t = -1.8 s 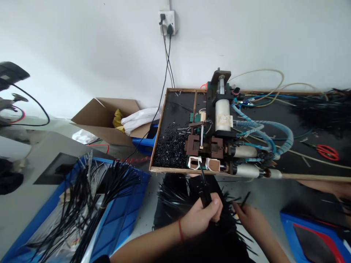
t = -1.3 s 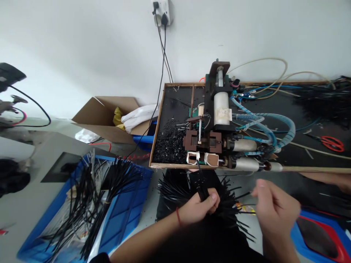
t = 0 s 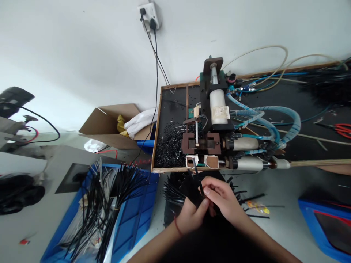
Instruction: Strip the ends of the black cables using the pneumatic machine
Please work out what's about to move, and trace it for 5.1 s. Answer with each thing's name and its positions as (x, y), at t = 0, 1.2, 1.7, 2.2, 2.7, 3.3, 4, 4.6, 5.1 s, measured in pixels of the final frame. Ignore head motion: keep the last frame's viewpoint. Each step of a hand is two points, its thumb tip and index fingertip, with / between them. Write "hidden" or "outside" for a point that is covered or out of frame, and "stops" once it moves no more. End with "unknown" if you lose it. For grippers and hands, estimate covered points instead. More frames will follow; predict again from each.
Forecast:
bundle of black cables: (194, 194) (188, 192) (185, 188) (185, 187) (184, 187) (186, 189) (187, 190) (176, 189) (178, 188)
single black cable: hidden (197, 175) (200, 174) (200, 176) (200, 177) (197, 178) (214, 183) (202, 176) (198, 194)
left hand: (208, 198)/(213, 210) (198, 196)/(198, 196) (194, 191)/(196, 198) (194, 188)/(197, 196) (193, 189)/(195, 194) (192, 193)/(200, 188) (196, 193)/(200, 203) (184, 187)/(191, 195) (192, 186)/(190, 182)
right hand: (202, 187)/(199, 191) (196, 184)/(200, 190) (198, 182)/(200, 187) (198, 181)/(197, 185) (198, 181)/(199, 189) (195, 185)/(194, 198) (207, 190)/(204, 198) (202, 183)/(202, 198) (199, 199)/(208, 209)

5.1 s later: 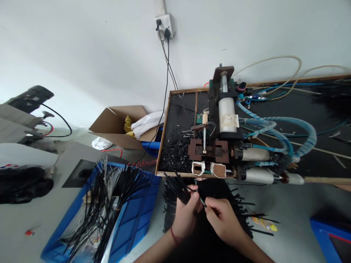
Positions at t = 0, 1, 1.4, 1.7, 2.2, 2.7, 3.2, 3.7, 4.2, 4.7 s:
bundle of black cables: (182, 194) (176, 196) (174, 199) (173, 199) (174, 198) (174, 197) (173, 197) (174, 200) (174, 199) (179, 201)
single black cable: (202, 202) (210, 181) (208, 181) (207, 181) (206, 181) (206, 180) (205, 180) (197, 188) stops
left hand: (197, 193)/(195, 189) (185, 194)/(198, 206) (183, 196)/(195, 211) (183, 198)/(193, 215) (184, 197)/(193, 215) (185, 195)/(194, 214) (184, 195)/(194, 204) (186, 197)/(188, 207) (190, 199)/(187, 207) (194, 200)/(194, 206)
right hand: (204, 208)/(213, 220) (212, 189)/(214, 200) (210, 189)/(213, 200) (209, 188)/(213, 199) (208, 187)/(211, 198) (207, 187)/(210, 197) (207, 187)/(211, 199) (194, 197)/(201, 211) (205, 183)/(212, 196) (198, 199)/(198, 207)

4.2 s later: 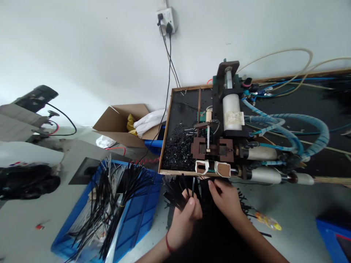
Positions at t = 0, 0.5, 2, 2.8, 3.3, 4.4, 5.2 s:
bundle of black cables: (178, 197) (182, 199) (186, 196) (176, 194) (166, 195) (170, 181) (172, 180)
single black cable: (200, 187) (200, 189) (202, 186) (191, 196) (201, 197) (198, 189) (195, 192)
left hand: (194, 197)/(191, 205) (197, 198)/(197, 205) (200, 195)/(198, 206) (186, 190)/(193, 194) (178, 192)/(188, 189) (186, 182)/(186, 186) (194, 177)/(184, 177)
right hand: (209, 181)/(216, 194) (202, 198)/(202, 205) (199, 190)/(204, 199) (194, 195)/(199, 206) (204, 202)/(203, 219) (201, 192)/(200, 202) (199, 197)/(199, 206)

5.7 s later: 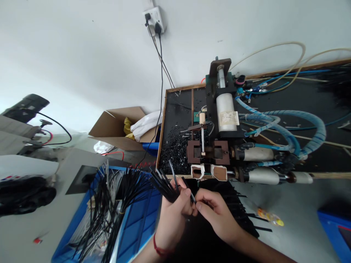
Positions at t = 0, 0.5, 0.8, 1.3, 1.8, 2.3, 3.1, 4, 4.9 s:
bundle of black cables: (167, 189) (169, 191) (169, 191) (171, 191) (173, 193) (147, 207) (153, 202) (160, 201) (168, 203)
single black cable: (192, 197) (192, 197) (192, 196) (193, 196) (194, 196) (201, 186) (203, 183) stops
left hand: (191, 186)/(183, 189) (192, 188)/(185, 191) (192, 188)/(185, 192) (193, 191)/(185, 197) (195, 191)/(186, 186) (171, 206)/(174, 210) (175, 200)/(179, 204) (181, 203)/(186, 207) (190, 206)/(193, 210)
right hand: (196, 204)/(197, 213) (196, 204)/(199, 213) (195, 204)/(198, 213) (194, 203)/(200, 212) (194, 203)/(199, 213) (200, 191)/(196, 203) (201, 191)/(199, 196) (200, 192)/(199, 197) (202, 193)/(201, 199)

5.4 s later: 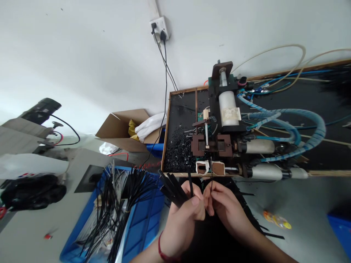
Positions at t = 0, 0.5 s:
right hand: (208, 190)/(205, 197) (210, 198)/(210, 212)

